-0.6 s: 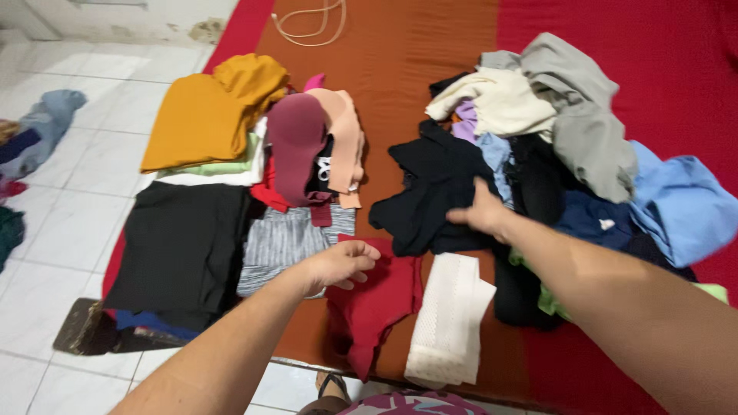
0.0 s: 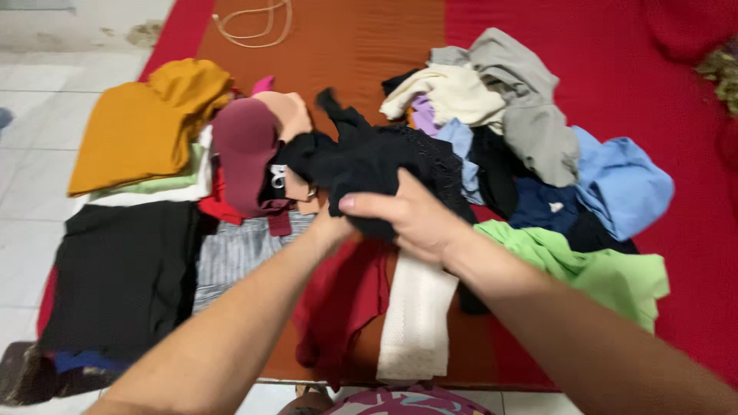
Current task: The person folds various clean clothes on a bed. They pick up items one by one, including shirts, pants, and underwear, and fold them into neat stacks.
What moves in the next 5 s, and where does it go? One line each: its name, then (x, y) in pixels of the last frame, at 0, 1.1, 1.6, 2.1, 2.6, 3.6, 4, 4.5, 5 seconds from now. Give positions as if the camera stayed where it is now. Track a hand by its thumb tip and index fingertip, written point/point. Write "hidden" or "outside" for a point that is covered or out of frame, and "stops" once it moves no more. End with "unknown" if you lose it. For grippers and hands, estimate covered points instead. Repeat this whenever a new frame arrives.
black pants: (375, 167) (411, 190) outside hidden hidden hidden outside outside outside
left hand: (385, 209)/(388, 192) (323, 237)/(357, 228) unknown
right hand: (352, 205)/(344, 186) (469, 47)/(459, 83) unknown

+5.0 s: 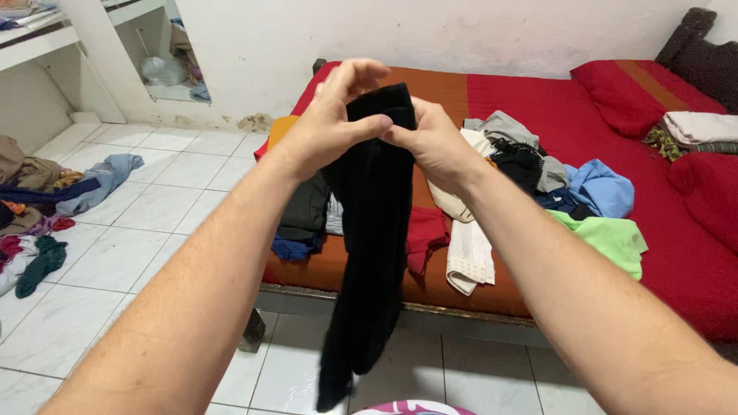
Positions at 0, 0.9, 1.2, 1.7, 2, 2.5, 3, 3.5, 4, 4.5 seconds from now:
black pants: (371, 236) (361, 201) (352, 291) (318, 248) (341, 244) (379, 166) (404, 46) (396, 199) (398, 186) (394, 181)
left hand: (387, 125)/(384, 74) (331, 119)/(343, 87) (331, 202)/(348, 189) (314, 199)/(338, 194) (311, 217)/(333, 223) (333, 101)/(347, 96) (357, 57)/(352, 18) (346, 242)/(362, 228) (351, 195)/(346, 198) (343, 207)/(340, 210)
right hand: (375, 125)/(370, 112) (411, 18)/(401, 15) (394, 198)/(379, 221) (350, 284)/(350, 248) (400, 163)/(387, 169) (452, 90)/(442, 84) (467, 54)/(467, 39) (439, 262)/(433, 246) (441, 203)/(441, 200) (397, 196)/(395, 175)

